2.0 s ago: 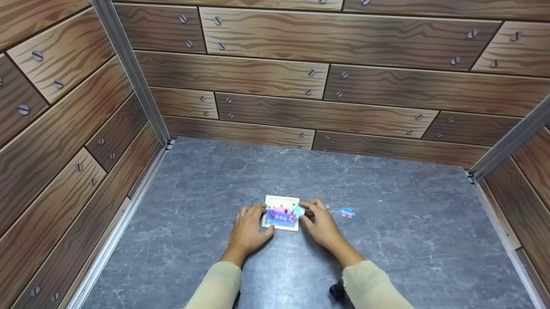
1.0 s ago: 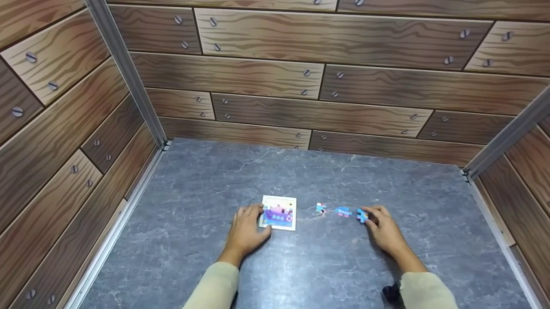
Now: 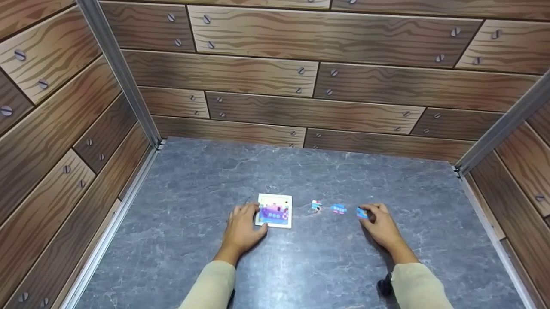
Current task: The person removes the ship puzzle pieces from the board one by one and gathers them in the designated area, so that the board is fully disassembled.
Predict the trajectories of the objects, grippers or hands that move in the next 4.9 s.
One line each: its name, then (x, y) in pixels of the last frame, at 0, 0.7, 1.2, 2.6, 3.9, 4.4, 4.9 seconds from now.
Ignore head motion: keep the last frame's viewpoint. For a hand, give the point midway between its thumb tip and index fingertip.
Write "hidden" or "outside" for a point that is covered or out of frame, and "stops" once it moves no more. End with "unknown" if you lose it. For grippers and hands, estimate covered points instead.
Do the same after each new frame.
right hand: (365, 214) (365, 214) (365, 212) (285, 205) (276, 212) stops

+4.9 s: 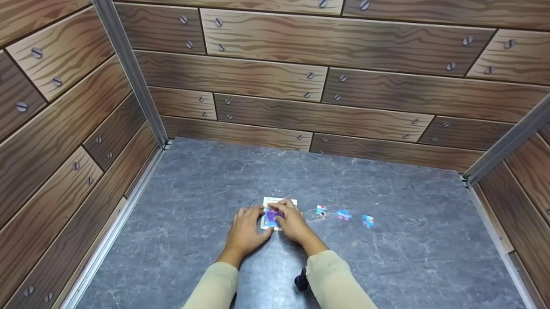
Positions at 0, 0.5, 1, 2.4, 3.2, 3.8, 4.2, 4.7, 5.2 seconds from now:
purple and blue puzzle piece: (271, 214) (272, 214) (272, 212) (285, 214) (322, 230) stops
right hand: (280, 213) (282, 214) (283, 214) (296, 216) (330, 230) stops

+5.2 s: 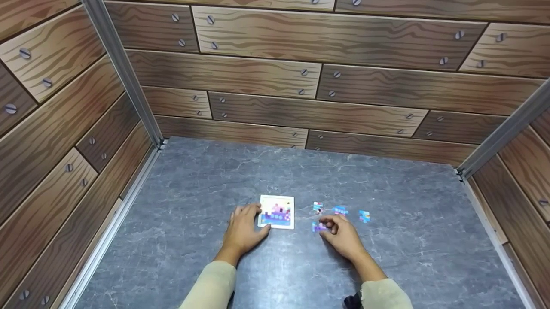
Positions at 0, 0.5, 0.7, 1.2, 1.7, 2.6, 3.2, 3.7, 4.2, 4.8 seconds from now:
right hand: (327, 229) (326, 224) (316, 219) (292, 211) (286, 212) stops

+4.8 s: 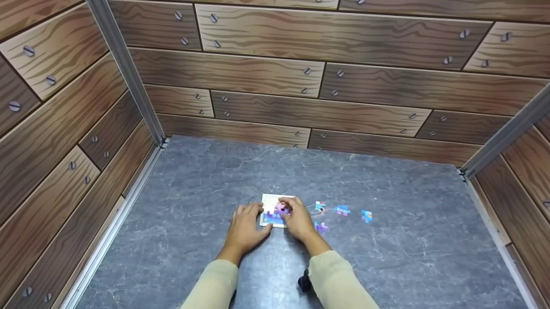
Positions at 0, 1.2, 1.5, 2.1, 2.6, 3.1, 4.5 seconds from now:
pink center puzzle piece: (280, 209) (281, 209) (289, 213) (319, 222) (345, 229) stops
right hand: (288, 210) (291, 209) (299, 214) (327, 221) (351, 227) stops

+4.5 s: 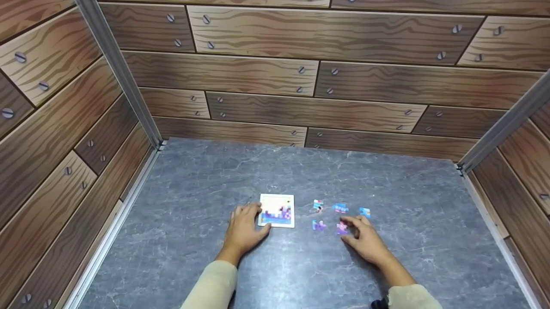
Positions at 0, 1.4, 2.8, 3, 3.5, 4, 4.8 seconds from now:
right hand: (347, 228) (302, 212) (291, 214) stops

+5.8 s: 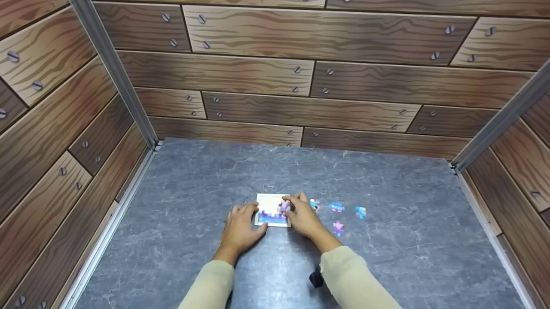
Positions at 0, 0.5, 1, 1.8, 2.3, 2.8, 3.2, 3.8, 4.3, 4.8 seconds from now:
purple lifebuoy puzzle piece: (284, 208) (298, 212) (321, 220) (359, 228) stops
right hand: (293, 208) (305, 213) (327, 220) (364, 228) (365, 232) (363, 232) (365, 231) (365, 230) (350, 216) (295, 210)

